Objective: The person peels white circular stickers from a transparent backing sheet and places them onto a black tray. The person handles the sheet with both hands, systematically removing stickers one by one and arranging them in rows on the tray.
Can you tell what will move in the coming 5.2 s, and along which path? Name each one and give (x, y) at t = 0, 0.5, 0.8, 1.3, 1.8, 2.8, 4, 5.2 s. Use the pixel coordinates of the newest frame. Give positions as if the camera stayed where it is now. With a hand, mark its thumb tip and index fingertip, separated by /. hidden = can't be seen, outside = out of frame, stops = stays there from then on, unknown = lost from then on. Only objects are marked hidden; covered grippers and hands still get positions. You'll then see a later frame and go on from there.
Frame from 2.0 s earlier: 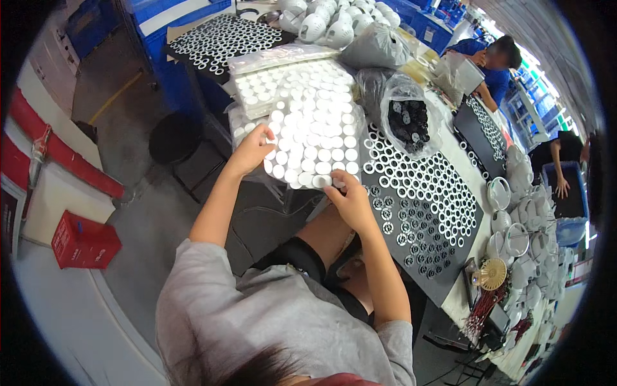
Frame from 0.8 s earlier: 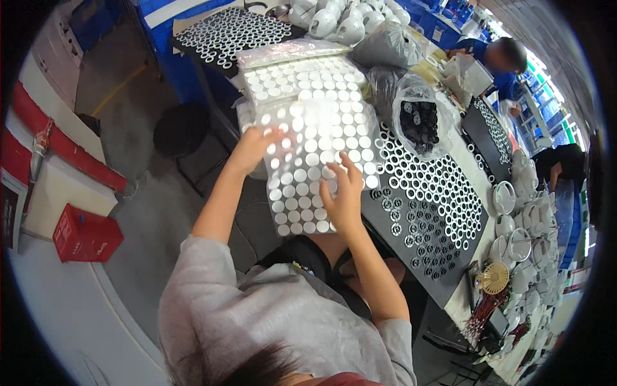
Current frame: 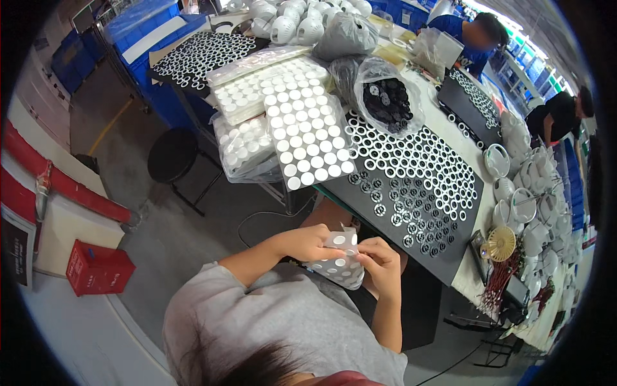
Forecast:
transparent sheet of white stickers: (339, 257) (357, 255) (355, 252) (359, 259) (358, 261) (367, 266) (366, 276) (369, 249)
white ring sticker: hidden (377, 259) (429, 253) (431, 253) (431, 253) (436, 250) stops
left hand: (340, 257)/(338, 255) (343, 258)/(355, 251) (341, 254)/(353, 249) (344, 259)/(355, 255) (342, 262)/(350, 256) (354, 270)/(370, 265) (348, 275)/(360, 273) (355, 245)/(372, 234)
right hand: (356, 258)/(357, 250) (379, 263)/(383, 265) (433, 257)/(432, 259) (437, 254)/(434, 258) (437, 253)/(436, 257) (370, 272)/(379, 258) (447, 249)/(447, 250) (380, 267)/(394, 254)

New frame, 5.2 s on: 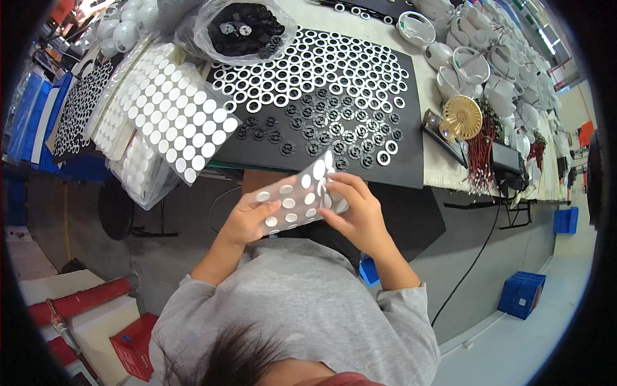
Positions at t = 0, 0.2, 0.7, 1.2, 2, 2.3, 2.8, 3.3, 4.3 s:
transparent sheet of white stickers: (298, 199) (286, 199) (285, 213) (282, 218) (293, 217) (298, 200) (291, 208) stops
white ring sticker: hidden hidden hidden hidden hidden (359, 182) (399, 134) stops
left hand: (279, 204)/(294, 180) (264, 197)/(276, 165) (257, 210)/(274, 180) (259, 212)/(276, 179) (266, 208)/(287, 173) (258, 197)/(278, 160) (252, 200)/(275, 174) (259, 199)/(281, 179) (263, 197)/(296, 186)
right hand: (322, 211)/(329, 189) (316, 217)/(321, 198) (317, 230)/(314, 218) (316, 235)/(312, 223) (325, 227)/(325, 225) (367, 183)/(366, 184) (405, 132)/(405, 134) (404, 132)/(405, 136) (315, 210)/(314, 192)

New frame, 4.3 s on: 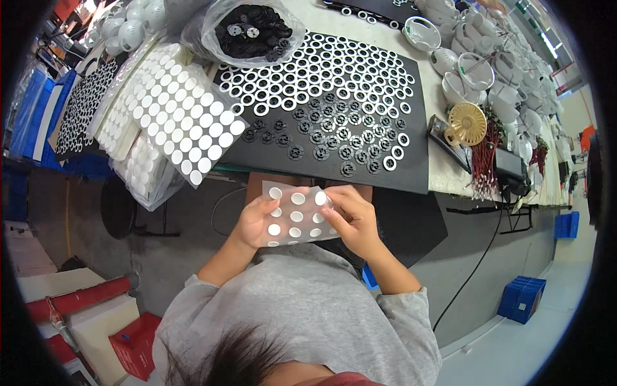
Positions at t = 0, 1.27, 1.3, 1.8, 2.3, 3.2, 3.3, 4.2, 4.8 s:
transparent sheet of white stickers: (299, 213) (307, 236) (307, 236) (305, 237) (303, 239) (306, 236) (306, 236) (305, 234) (286, 224)
white ring sticker: hidden hidden hidden hidden hidden hidden hidden (330, 219) (349, 169)
left hand: (270, 200)/(303, 190) (274, 221)/(302, 215) (274, 221)/(302, 216) (275, 221)/(303, 220) (270, 221)/(296, 223) (264, 220)/(294, 219) (264, 220)/(294, 219) (272, 225)/(296, 225) (244, 213)/(265, 208)
right hand: (322, 214)/(320, 196) (339, 225)/(325, 226) (339, 225)/(325, 226) (337, 225)/(325, 229) (334, 229)/(325, 230) (334, 232)/(327, 231) (334, 231)/(327, 231) (338, 220)/(339, 220) (356, 164)/(363, 166)

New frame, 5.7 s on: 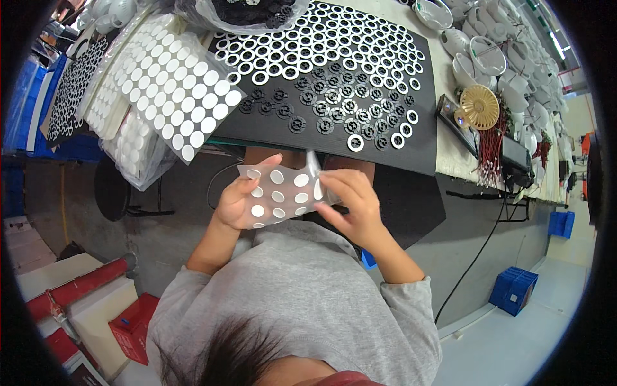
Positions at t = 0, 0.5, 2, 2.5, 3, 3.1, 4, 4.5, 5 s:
transparent sheet of white stickers: (284, 192) (299, 212) hidden (299, 190) (305, 181) (307, 185) (304, 214) (300, 223) (295, 210)
white ring sticker: hidden hidden hidden hidden hidden hidden (317, 200) (320, 203) (321, 178)
left hand: (252, 182)/(279, 156) (259, 193)/(291, 174) unknown
right hand: (321, 202)/(326, 181) (324, 217)/(314, 209) (390, 139)/(391, 144) (391, 139)/(395, 144) (362, 182)/(377, 164) (361, 183)/(371, 168) (321, 216)/(323, 198) (326, 213)/(327, 204) (328, 179)/(334, 176)

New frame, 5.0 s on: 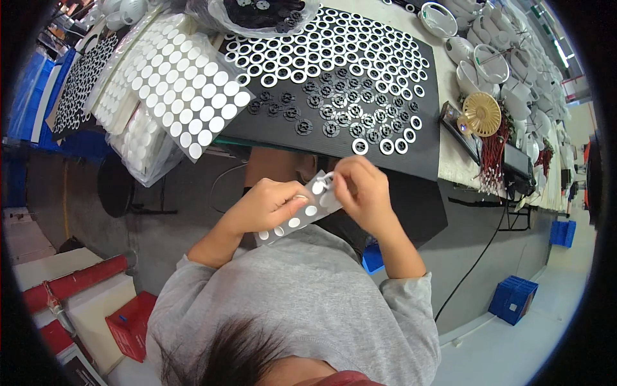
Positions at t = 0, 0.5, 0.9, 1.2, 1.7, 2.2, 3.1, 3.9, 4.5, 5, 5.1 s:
transparent sheet of white stickers: (299, 210) (286, 194) (287, 196) (287, 196) (278, 203) (281, 213) (280, 203) (278, 199) (287, 204) (291, 210) (292, 211)
white ring sticker: (326, 179) (331, 131) stops
left hand: (304, 203)/(307, 200) (281, 183)/(284, 183) (282, 186)/(285, 186) (282, 185)/(285, 186) (291, 181)/(302, 180) (294, 195)/(305, 195) (290, 188)/(303, 189) (286, 181)/(299, 182) (283, 187)/(295, 189) (284, 197)/(292, 205) (284, 199)/(291, 207)
right hand: (332, 181)/(338, 178) (340, 130)/(344, 126) (343, 125)/(347, 123) (340, 130)/(346, 126) (305, 189)/(310, 176) (315, 192)/(310, 190) (385, 133)/(388, 135) (337, 179)/(340, 167) (317, 189)/(317, 182) (322, 196)/(320, 196) (323, 196)/(321, 197)

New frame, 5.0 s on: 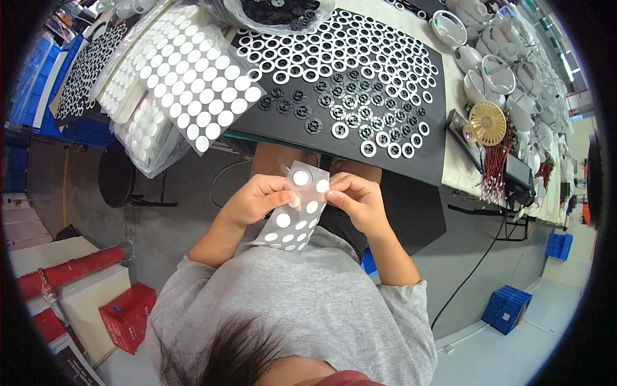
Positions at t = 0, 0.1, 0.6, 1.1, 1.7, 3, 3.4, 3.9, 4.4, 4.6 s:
transparent sheet of white stickers: (297, 207) (298, 209) (297, 209) (299, 208) (302, 211) (266, 195) (268, 195) (268, 188) (298, 173) (303, 172)
left hand: (291, 194)/(298, 203) (291, 196)/(298, 205) (290, 199)/(298, 207) (290, 195)/(297, 207) (295, 200)/(302, 209) (258, 173)/(263, 184) (260, 174)/(265, 184) (270, 157)/(282, 164) (186, 151)/(199, 132) (284, 207)/(277, 153)
right hand: (328, 195)/(326, 195) (330, 195)/(328, 196) (329, 185)/(330, 178) (330, 196)/(332, 179) (334, 195)/(329, 187) (379, 132)/(384, 132) (372, 137)/(375, 130) (329, 191)/(324, 152) (353, 182)/(353, 156) (354, 181)/(355, 157)

